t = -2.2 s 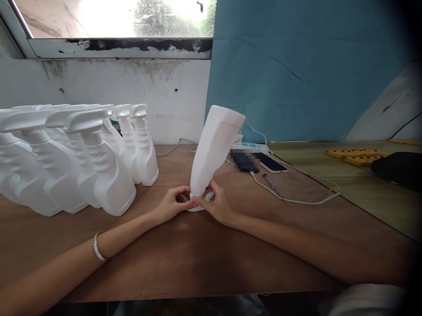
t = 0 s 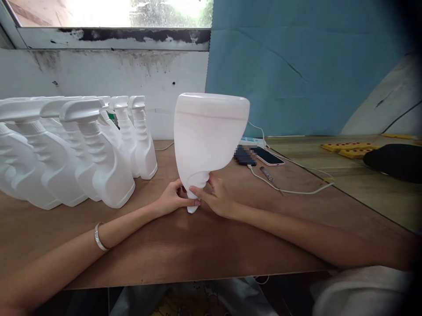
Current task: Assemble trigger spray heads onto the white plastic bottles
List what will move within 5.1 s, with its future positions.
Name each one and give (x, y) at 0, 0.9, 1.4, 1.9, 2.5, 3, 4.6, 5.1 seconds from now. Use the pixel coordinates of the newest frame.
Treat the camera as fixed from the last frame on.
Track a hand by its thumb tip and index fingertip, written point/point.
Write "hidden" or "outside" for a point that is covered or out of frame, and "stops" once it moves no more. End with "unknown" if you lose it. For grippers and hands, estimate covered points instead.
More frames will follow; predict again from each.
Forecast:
white plastic bottle: (208, 136) (212, 137) (213, 136) (222, 137) (217, 157) (226, 159) (221, 160) (221, 161)
white trigger spray head: (192, 205) (194, 206) (197, 208) (195, 204) (186, 200) (179, 184) (170, 177) (170, 177)
left hand: (200, 203)/(196, 191) (198, 201)/(202, 191) (198, 204)/(201, 191) (198, 200)/(201, 193) (191, 191)/(191, 180) (183, 175)/(180, 173) (184, 178)/(176, 173) (185, 178)/(177, 172)
right hand: (191, 187)/(194, 178) (197, 187)/(198, 181) (196, 190)/(197, 181) (198, 185)/(199, 180) (200, 176)/(198, 175) (201, 175)/(200, 174) (250, 159)/(247, 151) (244, 165)/(245, 152)

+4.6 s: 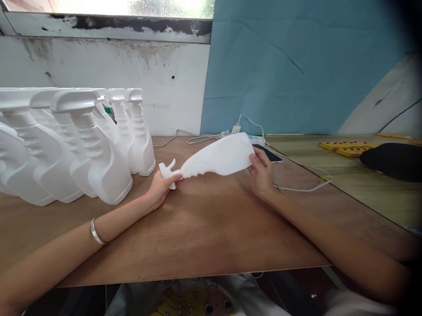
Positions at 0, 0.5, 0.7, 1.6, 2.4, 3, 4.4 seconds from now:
white plastic bottle: (220, 156) (221, 158) (223, 161) (219, 158) (223, 161) (224, 163) (216, 168)
white trigger spray head: (168, 174) (168, 174) (169, 175) (168, 174) (169, 175) (172, 176) (183, 183)
left hand: (183, 174)/(174, 170) (184, 175)/(176, 169) (184, 176)/(175, 170) (183, 175)/(178, 170) (182, 173)/(182, 172) (187, 175)/(183, 176) (191, 192)/(180, 182)
right hand: (250, 156)/(247, 148) (244, 162)/(245, 149) (246, 160)/(248, 154) (248, 155)/(245, 151) (241, 163)/(247, 150) (247, 158)/(247, 151) (200, 187)/(202, 166)

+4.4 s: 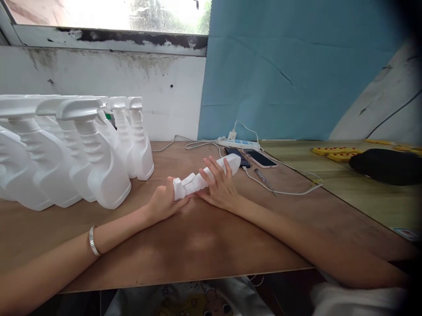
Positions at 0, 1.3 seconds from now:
left hand: (188, 195)/(178, 186) (193, 207)/(193, 197)

